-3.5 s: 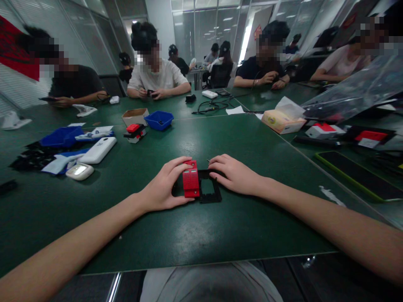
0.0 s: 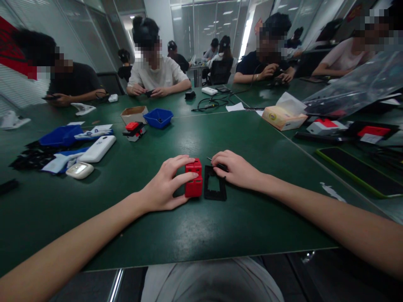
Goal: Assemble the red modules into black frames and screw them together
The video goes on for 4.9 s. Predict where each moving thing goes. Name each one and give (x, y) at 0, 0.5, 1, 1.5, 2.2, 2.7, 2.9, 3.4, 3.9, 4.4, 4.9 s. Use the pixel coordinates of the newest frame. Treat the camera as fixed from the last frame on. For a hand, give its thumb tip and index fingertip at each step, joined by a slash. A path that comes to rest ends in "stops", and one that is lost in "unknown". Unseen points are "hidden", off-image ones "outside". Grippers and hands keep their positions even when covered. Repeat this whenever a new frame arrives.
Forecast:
black rectangular frame: (215, 183) (217, 170) (216, 159) (210, 152) (206, 158) (196, 171) (193, 177) (192, 179) (192, 176) stops
left hand: (189, 193)/(199, 176) (188, 193)/(200, 180) (189, 190)/(195, 167) (193, 198)/(192, 161) (194, 202)/(193, 164) (194, 202)/(195, 164) (193, 201)/(195, 165) (192, 199)/(187, 153) (195, 200)/(192, 157) (195, 197)/(190, 155) (194, 196)/(192, 157)
right hand: (215, 169)/(213, 171) (216, 156)/(217, 152) (224, 154)/(220, 148) (223, 153)/(217, 147) (217, 168)/(208, 157) (208, 192)/(197, 173) (206, 195)/(191, 177) (198, 197)/(188, 180) (197, 192)/(186, 176) (196, 193)/(186, 168) (195, 192)/(193, 157)

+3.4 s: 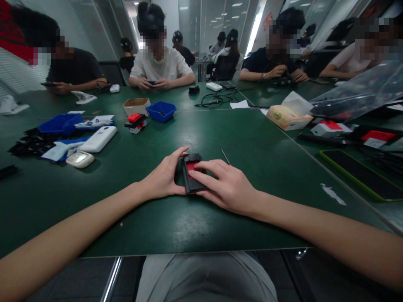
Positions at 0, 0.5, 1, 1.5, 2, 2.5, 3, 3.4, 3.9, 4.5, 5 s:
red plastic module: (194, 172) (194, 170) (194, 169) (194, 169) (194, 168) (195, 168) (195, 168) (192, 167) (196, 162) (195, 169) (195, 168)
black rectangular frame: (193, 174) (194, 171) (194, 169) (194, 170) (195, 171) (196, 172) (196, 166) (196, 163) (192, 161) (187, 162) (186, 162)
left hand: (192, 194)/(189, 147) (195, 194)/(194, 152) (195, 191)/(193, 150) (194, 191)/(194, 151) (194, 190)/(195, 155) (195, 193)/(197, 159) (192, 185)/(198, 160) (186, 178)/(195, 158) (182, 170)/(190, 152) (184, 182)/(195, 157) (195, 184)/(193, 156)
right hand: (199, 192)/(189, 174) (197, 187)/(188, 170) (197, 187)/(188, 162) (196, 187)/(195, 152) (197, 190)/(194, 154) (197, 192)/(196, 151) (197, 191)/(200, 145) (199, 179)/(203, 143) (200, 176)/(197, 156) (200, 178)/(200, 174) (201, 178)/(201, 177)

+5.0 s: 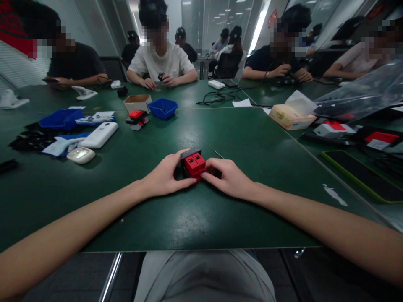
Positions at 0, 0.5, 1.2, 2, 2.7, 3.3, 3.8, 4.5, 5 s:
red plastic module: (196, 166) (181, 153) (179, 149) (197, 156) (202, 157) stops
black rectangular frame: (187, 159) (170, 151) (168, 151) (187, 157) (192, 156) stops
small black mounting clip: hidden hidden hidden (211, 175) (211, 170) (209, 167) (205, 167) (206, 167) (208, 165)
left hand: (196, 182)/(194, 154) (183, 154)/(181, 142) (181, 146)/(179, 140) (203, 157)/(198, 147) (212, 177)/(204, 149) (211, 172)/(205, 148) stops
right hand: (202, 175)/(202, 175) (192, 186)/(186, 175) (188, 188)/(186, 178) (214, 183)/(209, 179) (214, 172)/(208, 171) (215, 169)/(211, 163) stops

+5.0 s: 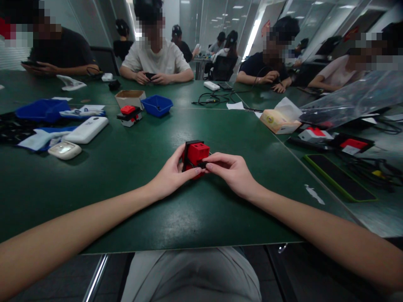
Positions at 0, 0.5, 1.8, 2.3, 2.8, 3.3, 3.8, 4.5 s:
red plastic module: (198, 157) (198, 157) (196, 159) (196, 158) (195, 160) (193, 163) (187, 158) (189, 159)
black rectangular frame: (187, 154) (187, 154) (185, 154) (185, 154) (184, 156) (183, 158) (177, 154) (179, 156)
small black mounting clip: (201, 164) (201, 164) (200, 164) (200, 162) (199, 165) (196, 166) (191, 156) (193, 159)
left hand: (204, 170)/(200, 146) (204, 169)/(201, 146) (202, 164)/(197, 147) (202, 165)/(199, 146) (202, 167)/(197, 149) (202, 166)/(196, 152) (195, 155)/(189, 149) (198, 158)/(191, 150)
right hand: (206, 168)/(204, 162) (205, 166)/(204, 160) (204, 165)/(203, 162) (205, 164)/(204, 159) (204, 167)/(203, 163) (211, 171)/(209, 154) (214, 165)/(207, 163) (232, 183)/(219, 185)

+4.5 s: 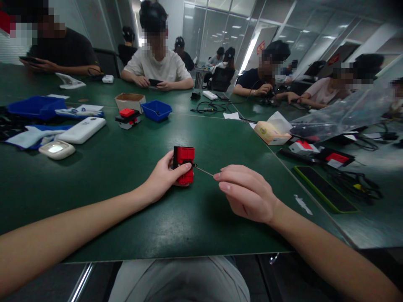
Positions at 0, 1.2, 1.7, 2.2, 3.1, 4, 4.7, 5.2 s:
red plastic module: (185, 165) (186, 166) (186, 165) (186, 166) (187, 167) (188, 167) (187, 160) (181, 157)
black rectangular frame: (176, 161) (177, 160) (176, 160) (176, 161) (177, 162) (178, 162) (176, 157) (171, 154)
left hand: (194, 165)/(188, 156) (195, 166)/(189, 155) (195, 165)/(188, 155) (195, 166)/(188, 155) (196, 167)/(190, 156) (196, 168)/(190, 157) (195, 173)/(184, 149) (192, 166)/(180, 147)
right hand: (226, 191)/(214, 192) (222, 186)/(216, 179) (225, 185)/(215, 175) (224, 182)/(217, 174) (226, 183)/(218, 176) (222, 181)/(218, 179) (223, 184)/(218, 183) (218, 189)/(208, 182)

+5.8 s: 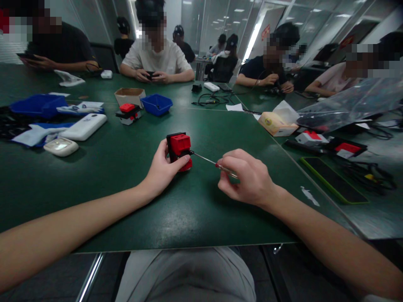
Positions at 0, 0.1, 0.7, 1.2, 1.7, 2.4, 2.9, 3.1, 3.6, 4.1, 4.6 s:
small screwdriver with clear handle: (217, 164) (216, 164) (215, 162) (207, 172) stops
right hand: (222, 173)/(213, 167) (223, 172)/(213, 164) (219, 169)/(216, 166) (212, 179)/(209, 177) (213, 185)/(205, 178) (212, 183)/(205, 176) (210, 183)/(207, 179) (212, 181)/(211, 177) (207, 182)/(209, 175) (208, 181)/(208, 177) (209, 179)/(210, 175)

